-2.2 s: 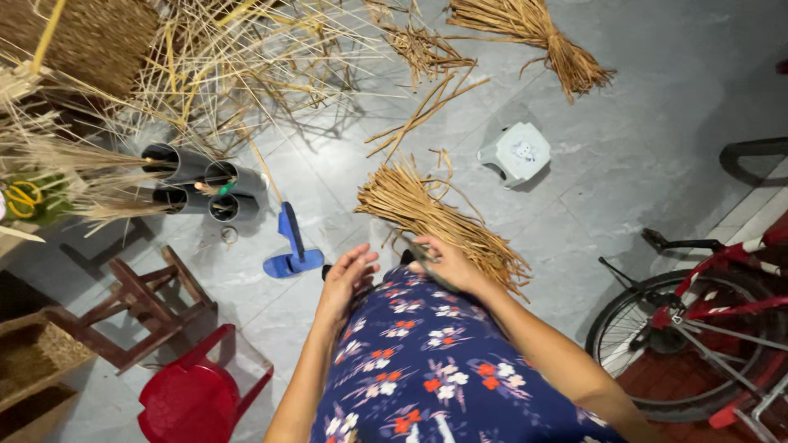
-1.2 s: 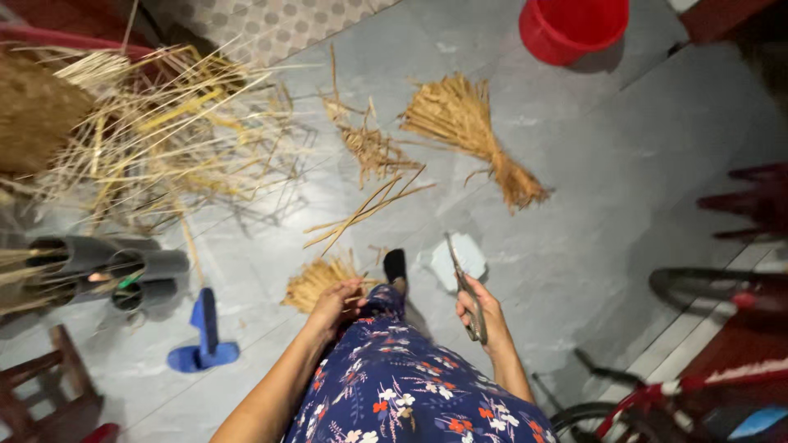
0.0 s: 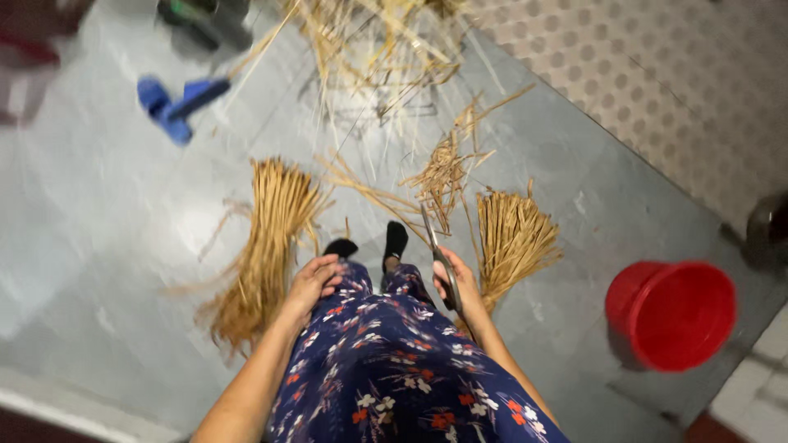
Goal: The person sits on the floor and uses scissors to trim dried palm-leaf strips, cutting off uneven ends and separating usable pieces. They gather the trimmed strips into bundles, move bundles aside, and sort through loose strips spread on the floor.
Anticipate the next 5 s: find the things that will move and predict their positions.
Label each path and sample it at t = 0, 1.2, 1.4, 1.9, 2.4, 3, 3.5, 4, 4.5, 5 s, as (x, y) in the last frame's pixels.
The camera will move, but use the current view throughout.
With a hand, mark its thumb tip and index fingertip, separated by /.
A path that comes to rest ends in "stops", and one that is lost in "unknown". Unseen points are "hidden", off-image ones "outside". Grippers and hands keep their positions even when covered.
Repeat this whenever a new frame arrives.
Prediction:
dark metal scissors: (440, 257) (363, 243) (361, 235) (353, 205) (349, 203) (324, 222) (323, 208) (315, 192) (329, 198) (310, 228)
dried palm-leaf strip: hidden hidden hidden hidden hidden (260, 219) (291, 223) (302, 231) (296, 235) (288, 239)
left hand: (334, 264)/(338, 255) (312, 258)/(307, 253) (308, 247)/(304, 245) (299, 213)/(293, 212) (293, 196)/(286, 190) (268, 224)/(260, 218) (291, 221)/(289, 211) (313, 229)/(305, 222) (302, 229)/(298, 226) (285, 234)/(283, 224)
right hand: (430, 261)/(428, 244) (349, 245)/(353, 235) (348, 236)/(354, 228) (351, 216)/(352, 201) (348, 215)/(346, 196) (322, 237)/(318, 211) (319, 221)/(319, 196) (308, 210)/(308, 187) (319, 210)/(319, 188) (310, 250)/(305, 218)

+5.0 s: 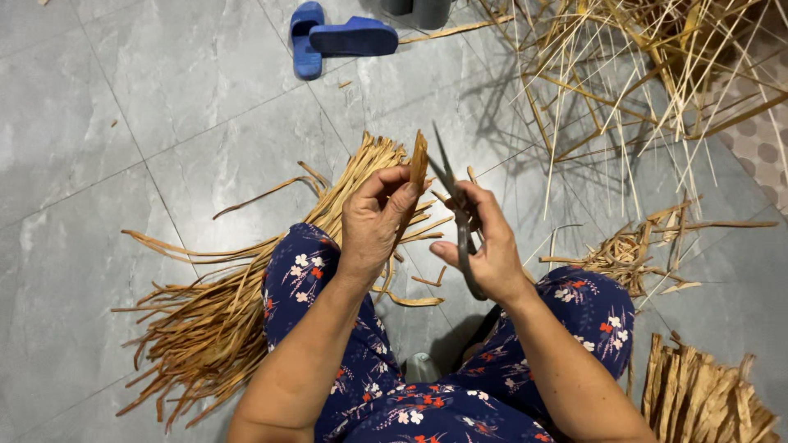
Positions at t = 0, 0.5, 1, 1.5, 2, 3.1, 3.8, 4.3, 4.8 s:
dark metal scissors: (458, 206) (444, 208) (443, 210) (440, 211) (437, 209) (438, 208) (589, 170) (460, 265) (460, 299)
dried palm-leaf strip: (409, 203) (412, 217) (408, 227) (402, 231) (419, 235) (413, 238) (508, 183) (348, 171) (363, 214)
left hand: (413, 187)/(415, 173) (415, 194)/(416, 177) (413, 194)/(411, 175) (396, 185)/(396, 172) (407, 191)/(410, 183) (399, 191)/(402, 180) (429, 195)/(455, 207) (283, 69)/(297, 66) (273, 79)/(287, 69)
right hand: (432, 247)/(459, 184) (416, 250)/(444, 189) (415, 249)/(447, 189) (411, 251)/(444, 190) (408, 248)/(441, 188) (414, 235)/(430, 190) (533, 185)/(562, 154) (452, 287)/(440, 268) (456, 313)/(441, 289)

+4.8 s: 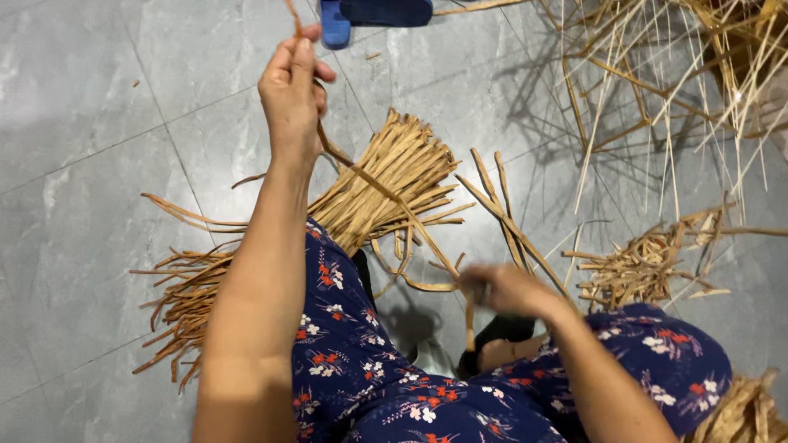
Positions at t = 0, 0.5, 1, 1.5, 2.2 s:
dark metal scissors: (480, 290) (486, 202) (484, 193) (497, 192) hidden
dried palm-leaf strip: (388, 194) (404, 234) (400, 241) (509, 284) (562, 226)
left hand: (304, 40)/(319, 31) (430, 158)/(441, 159) (432, 155)/(437, 154) (496, 299)/(522, 285) (446, 176)/(455, 172)
right hand: (474, 304)/(461, 278) (464, 233)/(477, 190) (459, 206)/(465, 188) (508, 191)/(485, 194) (621, 305)/(619, 283)

